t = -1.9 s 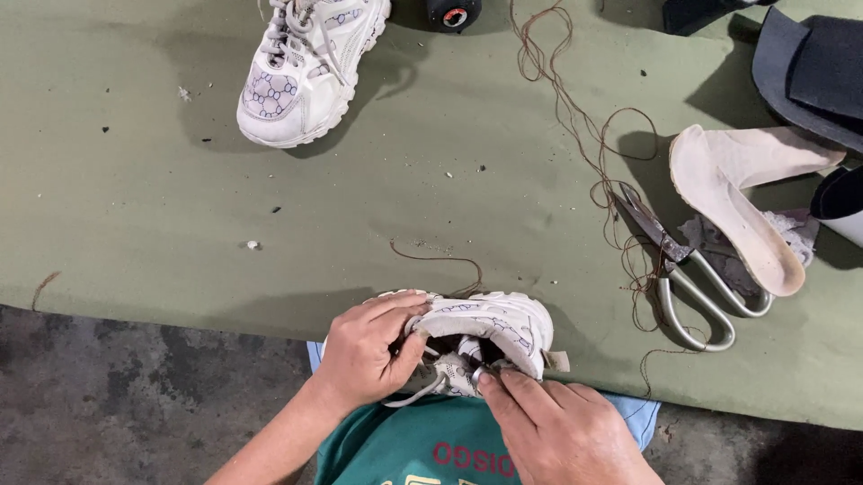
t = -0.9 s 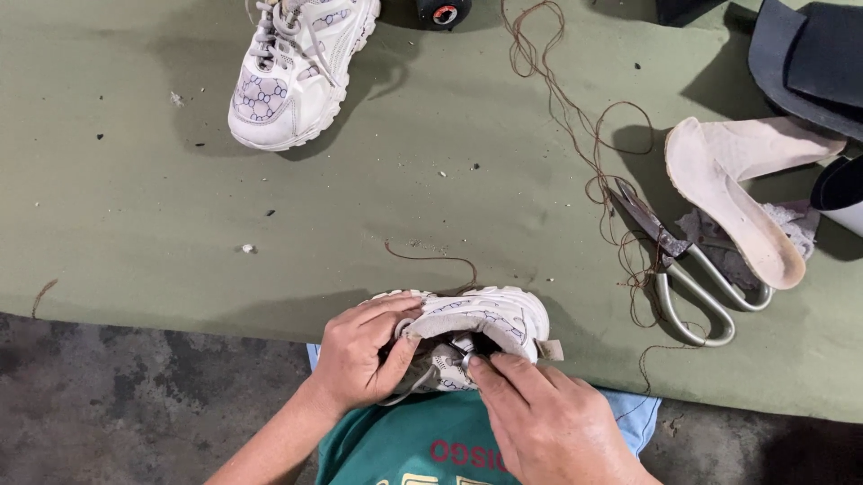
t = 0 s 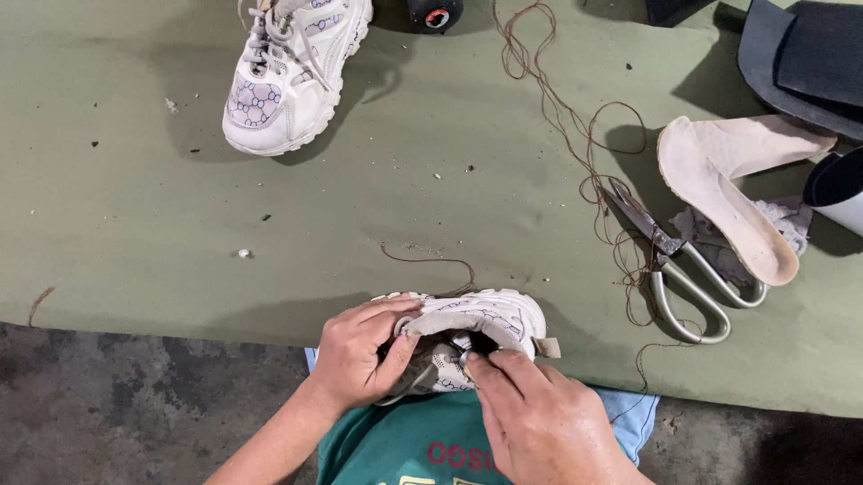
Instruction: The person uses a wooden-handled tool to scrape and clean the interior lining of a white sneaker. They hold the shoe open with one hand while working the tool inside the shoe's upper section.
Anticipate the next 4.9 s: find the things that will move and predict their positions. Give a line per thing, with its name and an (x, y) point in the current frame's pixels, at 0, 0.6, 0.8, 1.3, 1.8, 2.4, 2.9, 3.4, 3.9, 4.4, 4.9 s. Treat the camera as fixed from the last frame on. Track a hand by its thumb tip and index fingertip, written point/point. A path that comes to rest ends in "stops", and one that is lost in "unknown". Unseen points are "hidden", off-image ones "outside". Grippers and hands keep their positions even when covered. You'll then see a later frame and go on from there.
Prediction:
white sneaker with purple pattern: (446, 338) (447, 338) (447, 338) (447, 337) (443, 339) (437, 337) (431, 340) stops
wooden-handled awl: (468, 360) (466, 363) (466, 366) (464, 357) (466, 365) (517, 391) (530, 372) (532, 368) (497, 359) stops
left hand: (413, 329)/(412, 326) (414, 330)/(414, 323) (414, 330)/(417, 320) (413, 325)/(414, 322) (421, 329)/(418, 324) (422, 338)/(424, 295) (449, 399)/(430, 344) (409, 373)/(430, 343) (398, 382)/(427, 345) (404, 393)/(422, 363) (408, 393)/(430, 350)
right hand: (482, 384)/(471, 358) (485, 391)/(469, 365) (488, 392)/(469, 370) (486, 385)/(469, 359) (499, 389)/(474, 367) (533, 410)/(514, 384) (536, 393)/(546, 359) (538, 381)/(547, 364) (489, 375)/(504, 353) (484, 374)/(499, 355) (475, 373)/(488, 350)

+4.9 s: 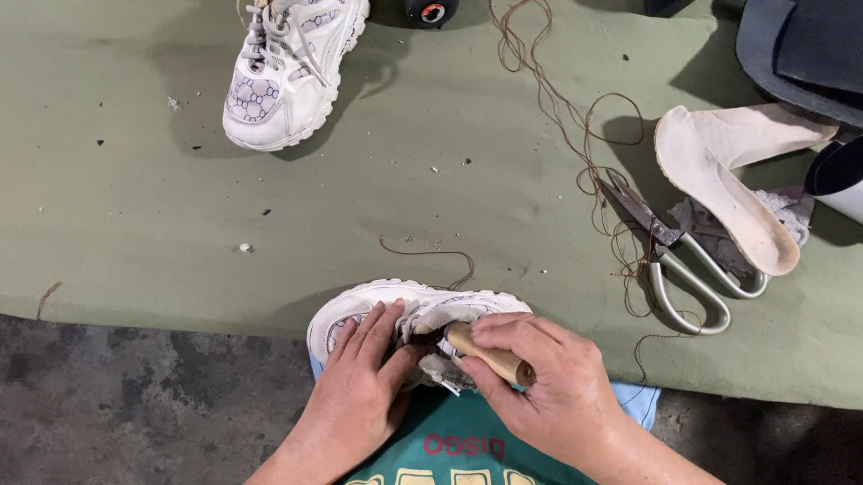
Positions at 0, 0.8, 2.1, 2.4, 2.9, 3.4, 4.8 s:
wooden-handled awl: (483, 349) (471, 342) (449, 386) (440, 390) (432, 376) (438, 387) (474, 399)
left hand: (404, 385)/(425, 343) (404, 382)/(425, 347) (386, 327)/(407, 305) (385, 339)/(406, 315) (397, 345)/(407, 316) (390, 347)/(411, 321) (396, 348)/(412, 324)
right hand: (466, 362)/(479, 339) (453, 346)/(464, 329) (452, 428)/(447, 422) (450, 437)/(436, 421) (435, 422)/(423, 403) (440, 419)/(432, 409) (487, 432)/(486, 424)

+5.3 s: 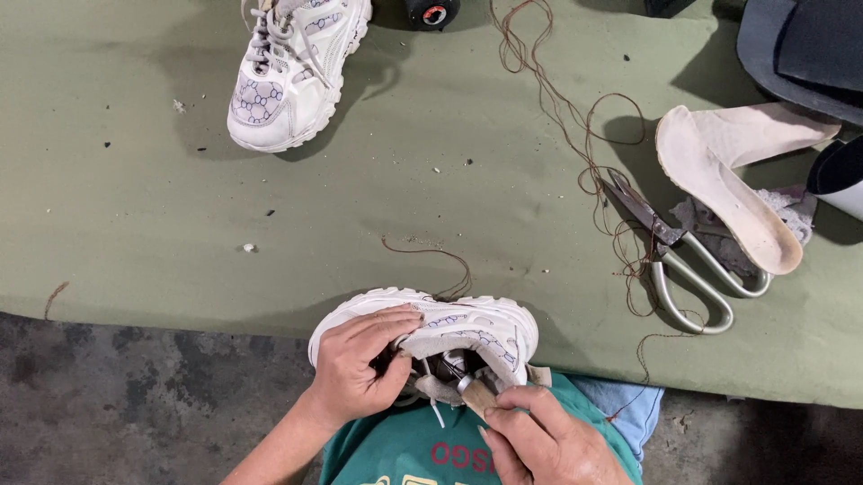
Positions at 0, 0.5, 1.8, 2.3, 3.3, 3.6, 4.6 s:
wooden-handled awl: (479, 397) (467, 383) (460, 381) (467, 385) (496, 403) (499, 404) (520, 396)
right hand: (491, 427)/(492, 416) (484, 418)/(473, 407) (495, 411)/(465, 398) (505, 416)/(472, 403) (513, 438)/(511, 435) (517, 428)/(515, 435) (522, 434)/(549, 391)

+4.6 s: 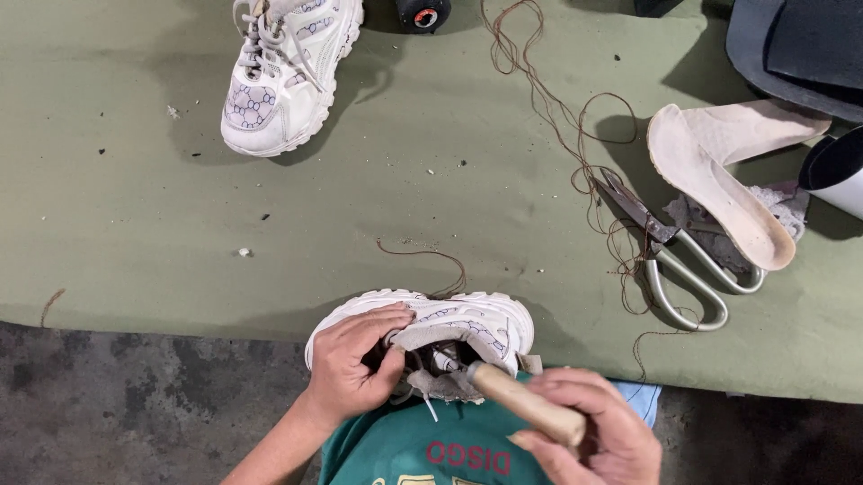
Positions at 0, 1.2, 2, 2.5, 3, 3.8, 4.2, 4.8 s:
wooden-handled awl: (512, 396) (533, 418) (450, 388) (447, 389) (448, 396) (433, 393) (434, 396) (405, 351)
left hand: (401, 343)/(408, 322) (398, 342)/(409, 322) (394, 343)/(409, 324) (418, 348)/(407, 294) (390, 349)/(398, 310) (381, 350)/(397, 316) (380, 353)/(399, 314) (414, 387)/(396, 323)
right hand: (514, 434)/(541, 390) (538, 456)/(547, 435) (489, 432)/(464, 431) (485, 440)/(461, 430) (462, 445)/(463, 438) (447, 452)/(439, 441) (452, 457)/(438, 446) (435, 367)/(418, 350)

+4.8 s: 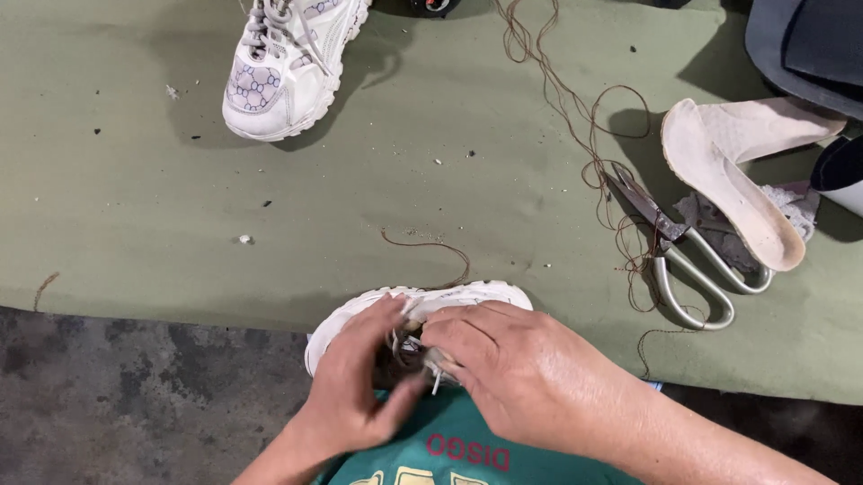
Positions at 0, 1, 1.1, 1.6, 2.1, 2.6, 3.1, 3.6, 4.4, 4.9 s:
wooden-handled awl: (415, 342) (464, 338) (464, 336) (462, 333) (472, 339) (467, 346) (459, 354) (445, 337) (493, 321) (499, 343)
left hand: (420, 379)/(403, 313) (435, 385)/(416, 352) (427, 383)/(417, 359) (412, 386)/(415, 371) (414, 380)/(415, 377) (417, 378)/(417, 376) (418, 378)/(415, 375) (407, 384)/(423, 363) (435, 389)/(407, 361) (437, 389)/(411, 362)
right hand: (446, 359)/(428, 341) (444, 357)/(446, 331) (441, 355)/(447, 332) (440, 345)/(447, 322) (454, 348)/(458, 327) (447, 359)/(450, 335) (427, 370)/(437, 346) (420, 352)/(441, 335) (483, 323)/(485, 310) (491, 345)/(502, 330)

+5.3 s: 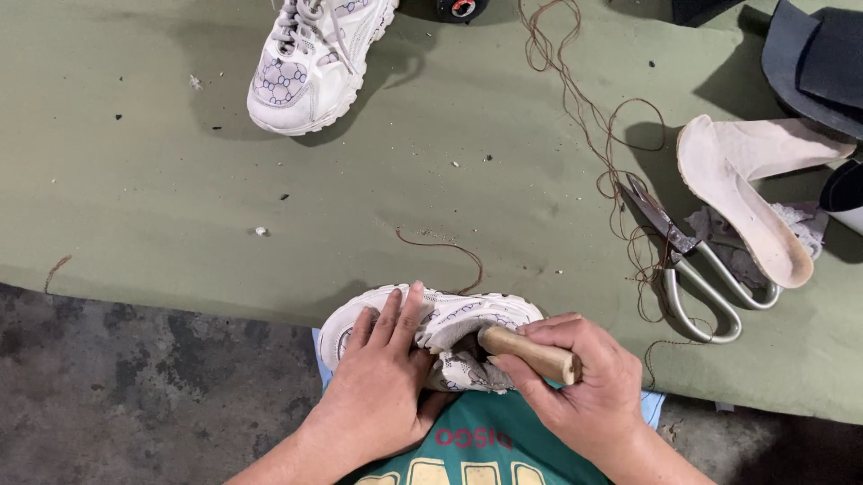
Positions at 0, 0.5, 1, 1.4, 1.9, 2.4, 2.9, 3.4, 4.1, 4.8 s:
wooden-handled awl: (519, 350) (520, 344) (526, 340) (535, 346) (528, 355) (503, 382) (506, 383) (511, 367) (516, 368) (527, 374)
left hand: (451, 390)/(423, 358) (453, 392)/(436, 340) (441, 386)/(432, 346) (442, 384)/(431, 372) (441, 388)/(429, 359) (445, 393)/(426, 352) (453, 395)/(427, 355) (454, 398)/(425, 355) (453, 400)/(429, 353) (408, 356)/(429, 338)
right hand: (503, 356)/(532, 341) (505, 347)/(536, 335) (534, 339)/(547, 331) (546, 345)/(556, 341) (521, 362)/(549, 349) (494, 392)/(515, 384) (491, 380)/(514, 380) (487, 387)/(509, 365) (508, 378)/(510, 364) (521, 385)/(518, 363)

